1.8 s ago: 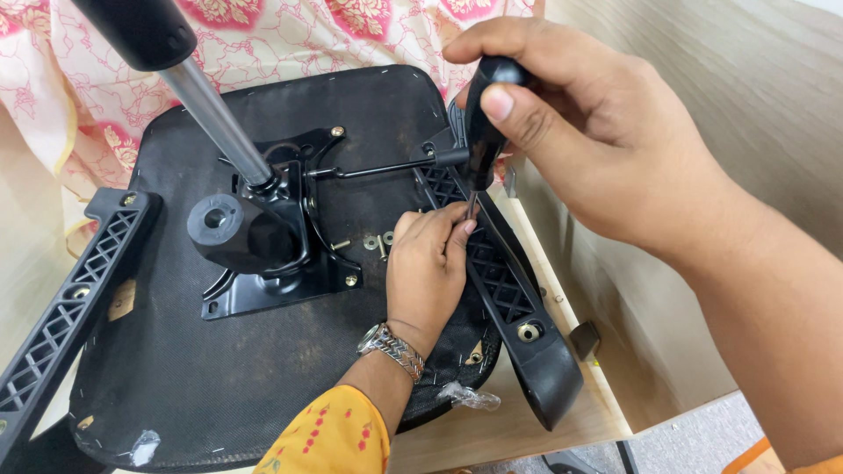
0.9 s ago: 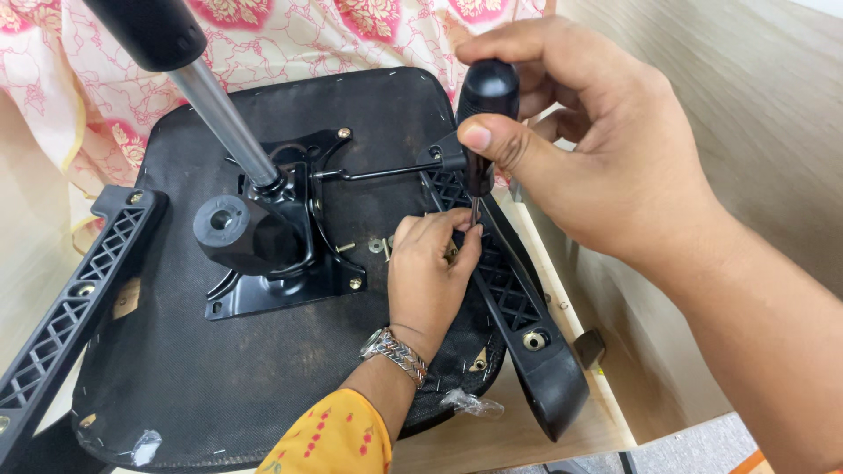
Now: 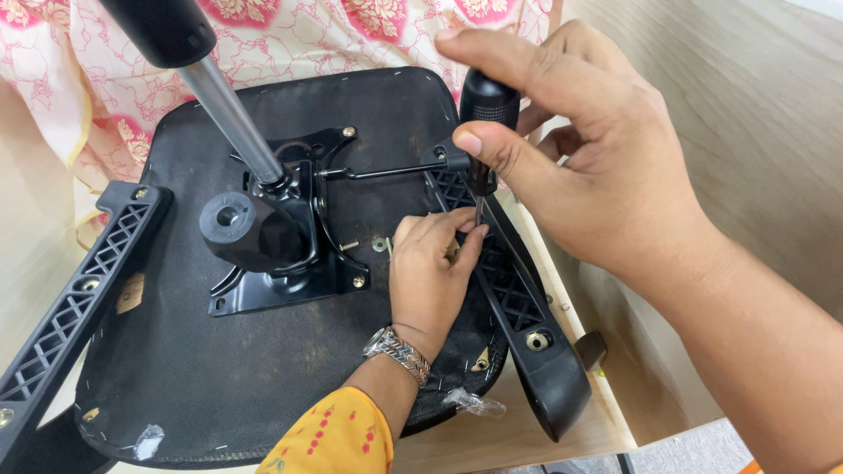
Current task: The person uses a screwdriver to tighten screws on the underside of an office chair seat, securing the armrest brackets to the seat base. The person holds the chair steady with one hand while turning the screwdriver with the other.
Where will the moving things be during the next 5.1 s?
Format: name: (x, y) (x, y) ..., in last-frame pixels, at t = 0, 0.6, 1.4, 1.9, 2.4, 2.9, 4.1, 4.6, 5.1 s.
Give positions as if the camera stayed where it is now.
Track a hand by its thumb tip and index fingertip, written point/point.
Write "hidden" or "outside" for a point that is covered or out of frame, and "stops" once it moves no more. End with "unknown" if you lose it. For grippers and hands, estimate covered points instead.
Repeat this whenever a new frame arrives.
black-handled screwdriver: (485, 145) (506, 133) (493, 143) (495, 141) (489, 140) (487, 152) (496, 155) (503, 156) (524, 158)
right hand: (460, 138)/(458, 52) (501, 126)/(519, 47) (473, 153)/(488, 64) (488, 151)/(476, 57) (449, 154)/(469, 56) (484, 158)/(457, 72) (451, 173)/(479, 100) (496, 149)/(468, 97) (505, 119)/(512, 83)

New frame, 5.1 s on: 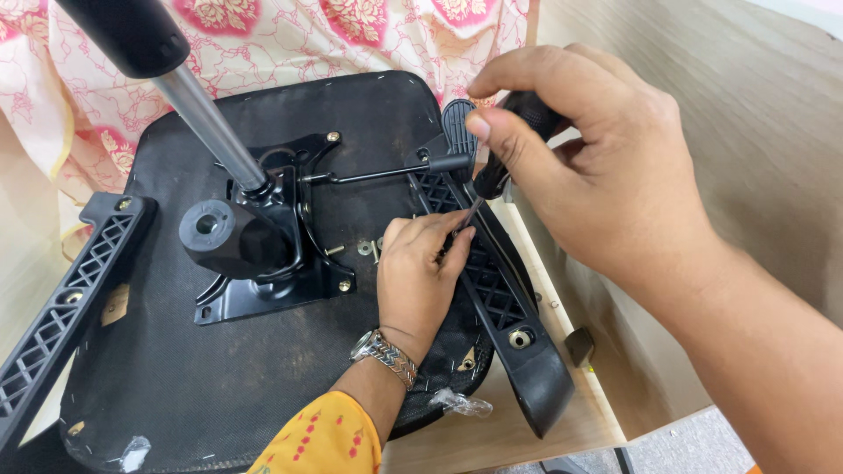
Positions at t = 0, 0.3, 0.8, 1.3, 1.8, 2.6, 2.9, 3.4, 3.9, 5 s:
black-handled screwdriver: (502, 158) (498, 149) (481, 157) (492, 160) (485, 154) (487, 151) (500, 153) (485, 148) (495, 151) (492, 140)
right hand: (481, 120)/(487, 85) (485, 163)/(451, 58) (448, 167)/(447, 105) (487, 169)/(444, 94) (446, 168)/(456, 86) (449, 139)/(456, 71) (455, 143)/(489, 100) (453, 169)/(460, 101) (456, 153)/(476, 93) (478, 129)/(481, 72)

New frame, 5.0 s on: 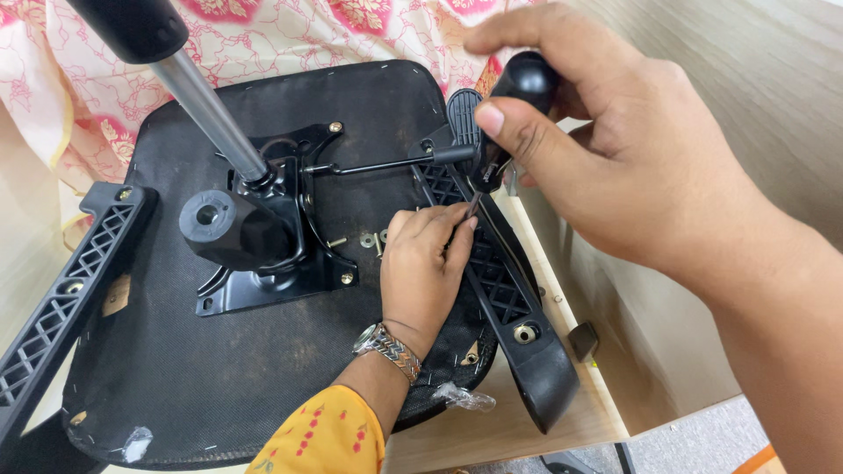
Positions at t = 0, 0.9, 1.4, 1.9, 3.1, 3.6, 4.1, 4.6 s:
black-handled screwdriver: (502, 132) (501, 128) (495, 129) (481, 144) (495, 124) (481, 129) (462, 149) (466, 144)
left hand: (472, 224)/(468, 209) (474, 225)/(469, 209) (472, 226)/(466, 211) (468, 226)/(464, 212) (441, 235)/(462, 209) (470, 223)/(466, 211) stops
right hand: (488, 120)/(492, 60) (501, 114)/(480, 29) (456, 122)/(485, 48) (477, 152)/(441, 70) (488, 114)/(486, 30) (468, 141)/(457, 30) (438, 167)/(445, 93) (471, 163)/(436, 72)

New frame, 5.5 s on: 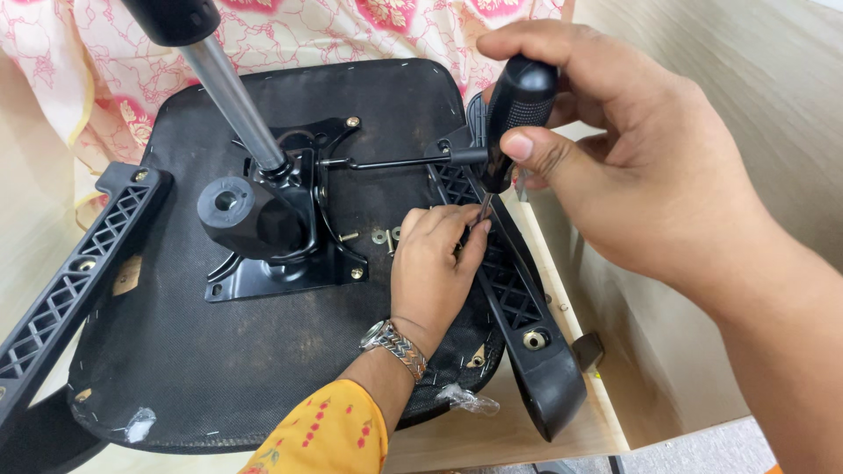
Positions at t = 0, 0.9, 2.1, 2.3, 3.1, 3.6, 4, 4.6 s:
black-handled screwdriver: (507, 134) (514, 131) (513, 125) (519, 121) (519, 121) (510, 130) (511, 124) (515, 120)
left hand: (485, 226)/(480, 212) (484, 227)/(480, 210) (470, 236)/(478, 207) (467, 237)/(479, 208) (469, 232)/(478, 211) (461, 238)/(478, 210) (465, 234)/(477, 211) (454, 237)/(475, 210)
right hand: (510, 148)/(498, 47) (515, 126)/(517, 39) (500, 128)/(521, 22) (499, 127)/(536, 24) (500, 99)/(546, 21) (502, 125)/(504, 51) (506, 113)/(524, 36) (503, 95)/(523, 29)

